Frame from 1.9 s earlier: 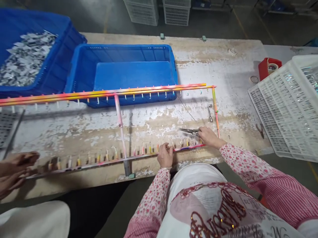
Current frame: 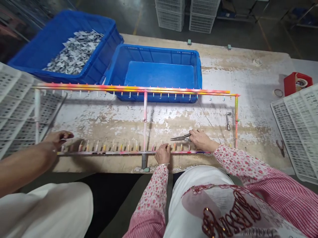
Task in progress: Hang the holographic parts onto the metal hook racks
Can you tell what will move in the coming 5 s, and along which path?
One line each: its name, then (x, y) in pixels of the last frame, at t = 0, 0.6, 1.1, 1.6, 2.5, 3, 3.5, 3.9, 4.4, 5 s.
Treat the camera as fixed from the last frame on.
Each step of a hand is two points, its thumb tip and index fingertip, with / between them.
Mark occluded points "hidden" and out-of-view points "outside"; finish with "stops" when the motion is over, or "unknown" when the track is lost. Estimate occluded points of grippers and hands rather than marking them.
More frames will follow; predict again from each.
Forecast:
needle-nose pliers: (182, 138) (184, 145) (181, 139) (178, 137) (168, 149) (184, 123) (221, 143) (228, 149) (228, 141) (233, 150)
left hand: (169, 146)/(168, 145) (169, 147)/(171, 145) (169, 147)/(169, 145) (162, 146)/(162, 145) (154, 149)/(156, 147) (152, 147)/(153, 148) unknown
right hand: (192, 139)/(192, 139) (190, 149)/(192, 148) (191, 139)/(191, 140) (187, 139)/(188, 139) (174, 150)/(176, 149) (194, 128)/(193, 129) (228, 154)/(224, 152) (241, 161)/(235, 157) (248, 146)/(245, 146) (251, 160)/(251, 162)

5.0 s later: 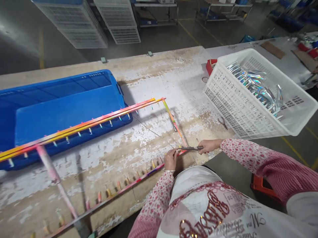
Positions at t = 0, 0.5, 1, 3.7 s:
needle-nose pliers: (190, 149) (187, 144) (186, 144) (225, 115)
left hand: (177, 151)/(178, 150) (178, 150)/(178, 150) (177, 150)/(178, 150) (235, 77)/(231, 73)
right hand: (200, 154)/(202, 155) (198, 146)/(198, 147) (197, 145)/(198, 145) (235, 76)/(233, 78)

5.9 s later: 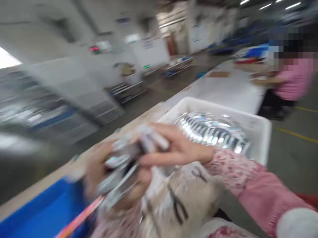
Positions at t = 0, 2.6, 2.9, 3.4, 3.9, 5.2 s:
bunch of holographic parts: (127, 165) outside stops
holographic fish-shaped part: hidden outside outside outside outside (118, 227)
right hand: (136, 168)/(132, 152) outside outside outside outside (121, 198)/(113, 197)

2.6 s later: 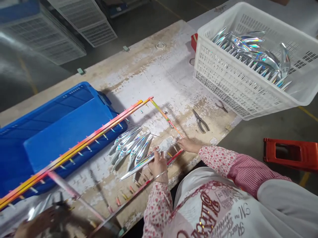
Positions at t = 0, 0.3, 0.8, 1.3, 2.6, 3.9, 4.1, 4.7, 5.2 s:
holographic fish-shaped part: (148, 159) (157, 158) (156, 160) (154, 137) (156, 120) (163, 124) stops
holographic fish-shaped part: hidden hidden hidden hidden hidden (134, 157) (108, 166) (147, 164) (147, 164)
right hand: (180, 145)/(178, 146) (179, 146)/(179, 146) (179, 146)/(178, 147) (178, 141)/(178, 143) (152, 104)/(144, 102) (174, 151)/(172, 151) (172, 155)/(169, 154) stops

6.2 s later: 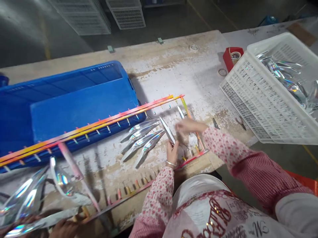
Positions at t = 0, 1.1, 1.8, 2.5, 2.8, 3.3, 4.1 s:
holographic fish-shaped part: hidden (148, 142) (105, 186) (142, 181) (140, 184) (142, 171) (147, 133)
left hand: (178, 141)/(175, 143) (158, 142)/(153, 139) (136, 168)/(127, 167) (159, 167)/(152, 166) (159, 168)/(153, 167) (161, 163)/(154, 161) (159, 141)/(162, 146)
right hand: (178, 131)/(177, 131) (172, 112)/(169, 107) (170, 166)/(170, 162) (169, 166)/(169, 166) (169, 166)/(169, 165) (170, 166)/(169, 166) (158, 112)/(154, 104)

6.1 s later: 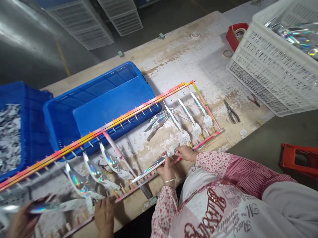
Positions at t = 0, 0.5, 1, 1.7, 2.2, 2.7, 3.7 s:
holographic fish-shaped part: (153, 167) (158, 148) (161, 131) (165, 132) stops
holographic fish-shaped part: hidden hidden hidden (153, 126) (145, 136) (132, 180) (146, 147)
left hand: (111, 195)/(111, 201) (168, 148)/(164, 146) (166, 134)/(169, 136) (156, 129)/(154, 125) (145, 146)/(141, 144) (145, 169)/(144, 165) (156, 152)/(155, 152)
right hand: (176, 154)/(178, 154) (177, 156)/(179, 155) (157, 105)/(155, 97) (161, 116)/(159, 112) (171, 160)/(168, 159) (165, 163)/(165, 164) unknown

